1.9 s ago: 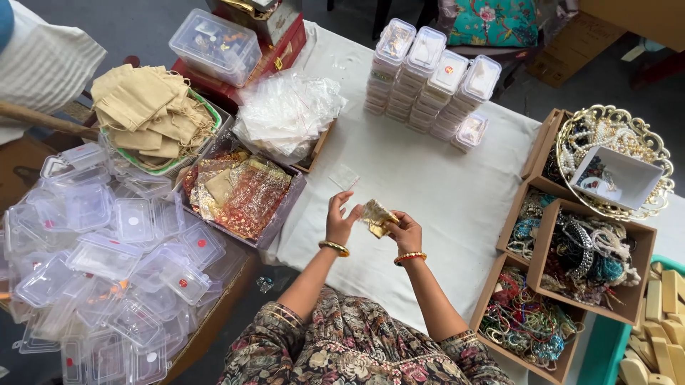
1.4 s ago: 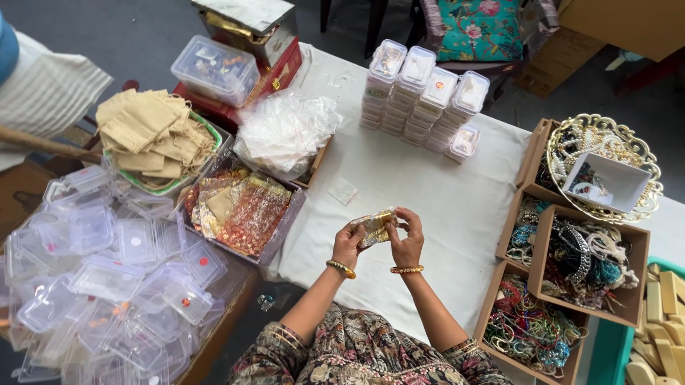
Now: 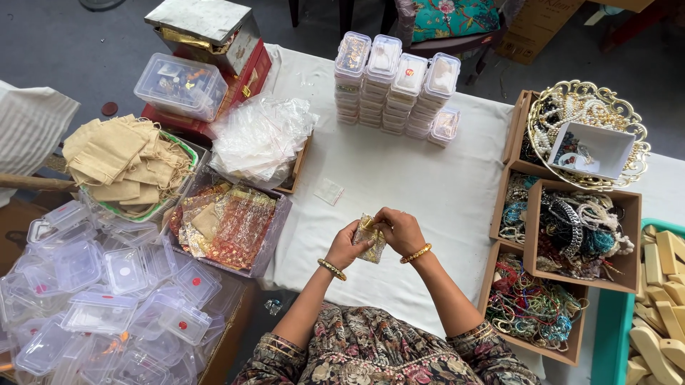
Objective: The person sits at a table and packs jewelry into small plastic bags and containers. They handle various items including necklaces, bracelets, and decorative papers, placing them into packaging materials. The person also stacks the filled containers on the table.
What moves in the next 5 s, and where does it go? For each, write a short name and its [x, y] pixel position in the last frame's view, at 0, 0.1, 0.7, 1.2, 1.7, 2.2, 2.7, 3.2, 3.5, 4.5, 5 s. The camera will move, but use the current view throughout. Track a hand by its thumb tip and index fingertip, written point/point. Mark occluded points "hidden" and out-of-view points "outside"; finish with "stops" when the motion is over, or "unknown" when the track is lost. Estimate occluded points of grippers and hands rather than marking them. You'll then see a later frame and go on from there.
gold patterned pouch: [369, 241] [369, 240] [365, 224] [363, 225] [361, 223] [369, 224] [391, 214] [412, 235] [408, 236] [379, 244] [391, 232]
clear plastic zip bag: hidden hidden hidden hidden hidden [251, 207] [338, 214] [354, 228] [353, 231] [357, 222] [376, 225]
left hand: [374, 240]/[373, 226] [373, 241]/[371, 225] [367, 234]/[369, 225] [368, 236]/[363, 214] [315, 219]/[316, 211] [258, 224]/[259, 205] [322, 225]/[328, 223] [374, 256]/[371, 238] [372, 259]/[367, 238] [364, 233]/[362, 233] [373, 235]/[372, 233]
right hand: [378, 225]/[377, 220] [376, 226]/[377, 220] [377, 220]/[378, 217] [370, 238]/[367, 219] [371, 225]/[367, 212] [378, 228]/[375, 214] [395, 219]/[398, 207] [416, 243]/[421, 231] [412, 243]/[416, 231] [388, 249]/[384, 237] [394, 237]/[394, 224]

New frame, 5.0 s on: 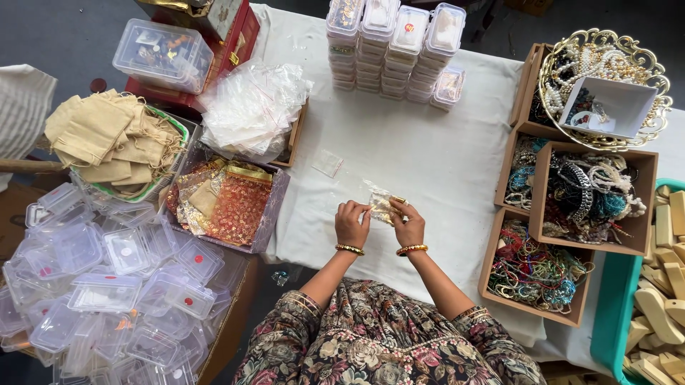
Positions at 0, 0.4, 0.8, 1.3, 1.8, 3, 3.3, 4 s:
gold patterned pouch: [387, 207] [384, 199] [387, 207] [377, 215] [378, 207] [382, 208] [385, 214] [373, 196]
clear plastic zip bag: [371, 201] [373, 190] [381, 204] [377, 215] [380, 204] [384, 197] [384, 210] [371, 188]
left hand: [369, 211]/[367, 209] [379, 213]/[379, 211] [382, 216]/[386, 211] [375, 202]/[368, 174] [366, 186]/[364, 189] [358, 186]/[358, 173] [366, 192]/[369, 189] [369, 188]/[357, 175]
right hand: [390, 212]/[390, 199] [391, 207]/[395, 204] [393, 212]/[411, 200] [392, 213]/[401, 182] [392, 202]/[397, 186] [401, 199]/[400, 194] [402, 199]/[397, 195] [395, 214]/[386, 202]

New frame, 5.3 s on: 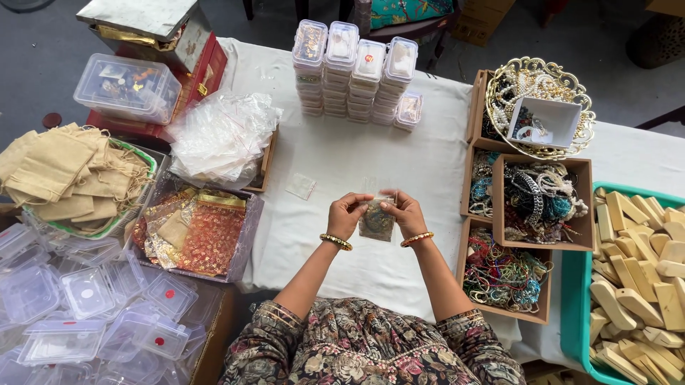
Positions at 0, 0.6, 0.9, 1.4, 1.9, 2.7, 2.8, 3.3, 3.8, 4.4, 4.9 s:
gold patterned pouch: [377, 219] [369, 211] [371, 211] [366, 216] [367, 220] [359, 225] [359, 227] [365, 223] [378, 221] [391, 222] [390, 215]
clear plastic zip bag: [377, 213] [369, 204] [371, 210] [366, 215] [366, 217] [358, 224] [359, 226] [365, 222] [378, 220] [392, 221] [391, 214]
left hand: [368, 206]/[373, 198] [364, 208]/[363, 188] [362, 213]/[363, 192] [351, 199]/[353, 205] [362, 206]/[363, 207] [352, 210]/[351, 209] [352, 210]/[351, 208] [356, 222]/[353, 213] [375, 211]/[372, 207] [380, 212]/[378, 215] [378, 207]/[373, 190]
right hand: [382, 204]/[381, 191] [369, 221]/[369, 190] [380, 213]/[379, 204] [368, 214]/[369, 207] [373, 212]/[372, 207] [356, 222]/[355, 213] [357, 221]/[355, 213] [364, 220]/[364, 213] [376, 218]/[385, 204] [429, 241]/[444, 222] [395, 215]/[393, 208]

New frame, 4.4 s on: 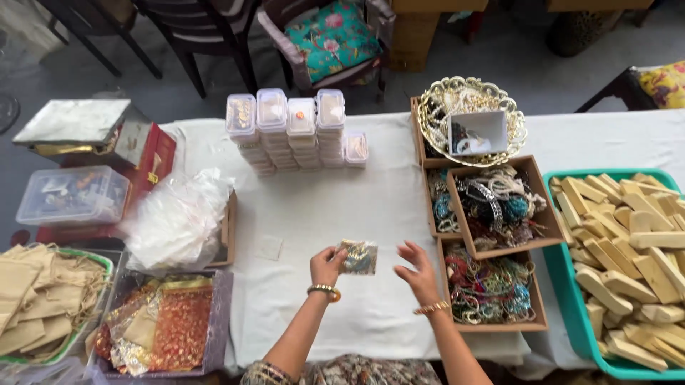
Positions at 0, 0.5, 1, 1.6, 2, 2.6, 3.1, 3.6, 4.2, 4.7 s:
gold patterned pouch: [359, 258] [354, 251] [351, 249] [347, 245] [383, 232] [388, 236] [386, 241] [376, 237] [371, 247] [369, 248]
clear plastic zip bag: [359, 257] [354, 250] [351, 248] [347, 244] [383, 231] [388, 235] [386, 240] [376, 236] [371, 246] [369, 247]
small clear plastic box with red sticker: outside outside outside outside outside outside outside outside [77, 364] [332, 265]
left hand: [345, 251]/[344, 254] [340, 247]/[331, 232] [338, 250]/[335, 233] [332, 249]/[326, 234] [198, 253]/[197, 247] [144, 266]/[153, 263] [120, 351]/[123, 342] [114, 378]/outside [98, 372]/[87, 384] [321, 293]/[331, 282]
right hand: [396, 268]/[406, 244] [358, 250]/[356, 244] [355, 248]/[353, 241] [352, 247]/[348, 241] [387, 233]/[386, 226] [392, 237]/[392, 231] [389, 243]/[390, 236] [381, 238]/[382, 234] [376, 247]/[376, 241] [373, 253]/[374, 244]

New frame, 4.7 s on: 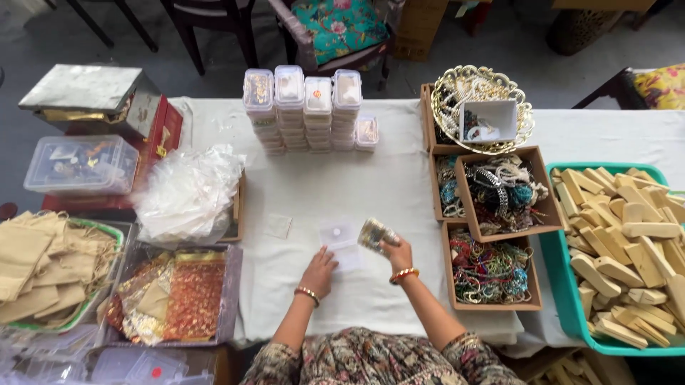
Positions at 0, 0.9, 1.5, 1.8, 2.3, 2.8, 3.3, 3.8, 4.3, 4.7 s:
gold patterned pouch: [377, 236] [345, 263] [349, 259] [350, 263] [343, 258] [351, 242] [350, 242] [349, 239] [346, 237] [385, 165]
clear plastic zip bag: [377, 235] [346, 263] [349, 259] [351, 263] [344, 258] [352, 242] [351, 243] [351, 241] [347, 238] hidden
small clear plastic box with red sticker: [341, 247] [344, 265] [341, 253] [341, 255] [339, 246] [350, 241] [349, 241] [349, 238] [346, 237] [385, 165]
left hand: [325, 276]/[336, 266] [332, 264]/[328, 258] [339, 267]/[338, 263] [347, 279]/[343, 258] [333, 250]/[318, 225] [340, 264]/[346, 244] [343, 259]/[345, 240] [342, 256]/[339, 232] [337, 247]/[325, 229] [337, 290]/[325, 245]
right hand: [380, 241]/[381, 233] [355, 264]/[354, 243] [359, 264]/[352, 247] [359, 266]/[358, 254] [355, 267]/[352, 251] [376, 253]/[380, 241] [366, 253]/[354, 227] [363, 254]/[354, 227] [362, 243]/[366, 221] [393, 179]/[398, 177]

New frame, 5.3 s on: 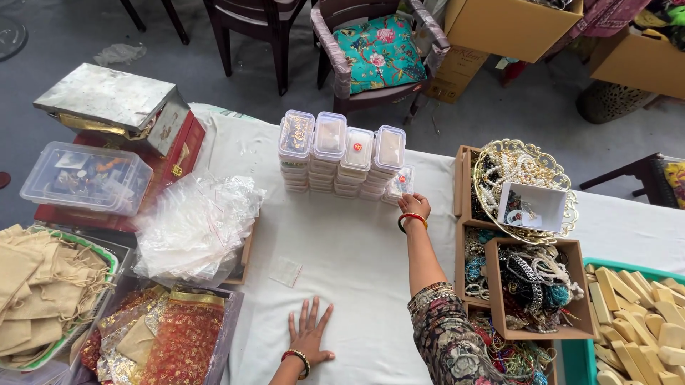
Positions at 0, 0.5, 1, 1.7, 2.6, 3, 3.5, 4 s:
clear plastic zip bag: hidden hidden hidden [180, 233] [332, 340] [321, 352] [355, 308] [353, 297]
left hand: [334, 361]/[331, 305] [330, 354]/[327, 299] [210, 286]/[216, 278] [176, 249]/[185, 243] [303, 309]/[308, 295] [292, 292]/[281, 266] [252, 280]/[247, 263] [350, 339]/[361, 313]
right hand: [405, 193]/[413, 193] [383, 267]/[388, 253] [377, 323]/[374, 303] [382, 326]/[375, 306] [358, 323]/[369, 299] [351, 364]/[339, 328] [375, 307]/[376, 284] [462, 333]/[462, 329]

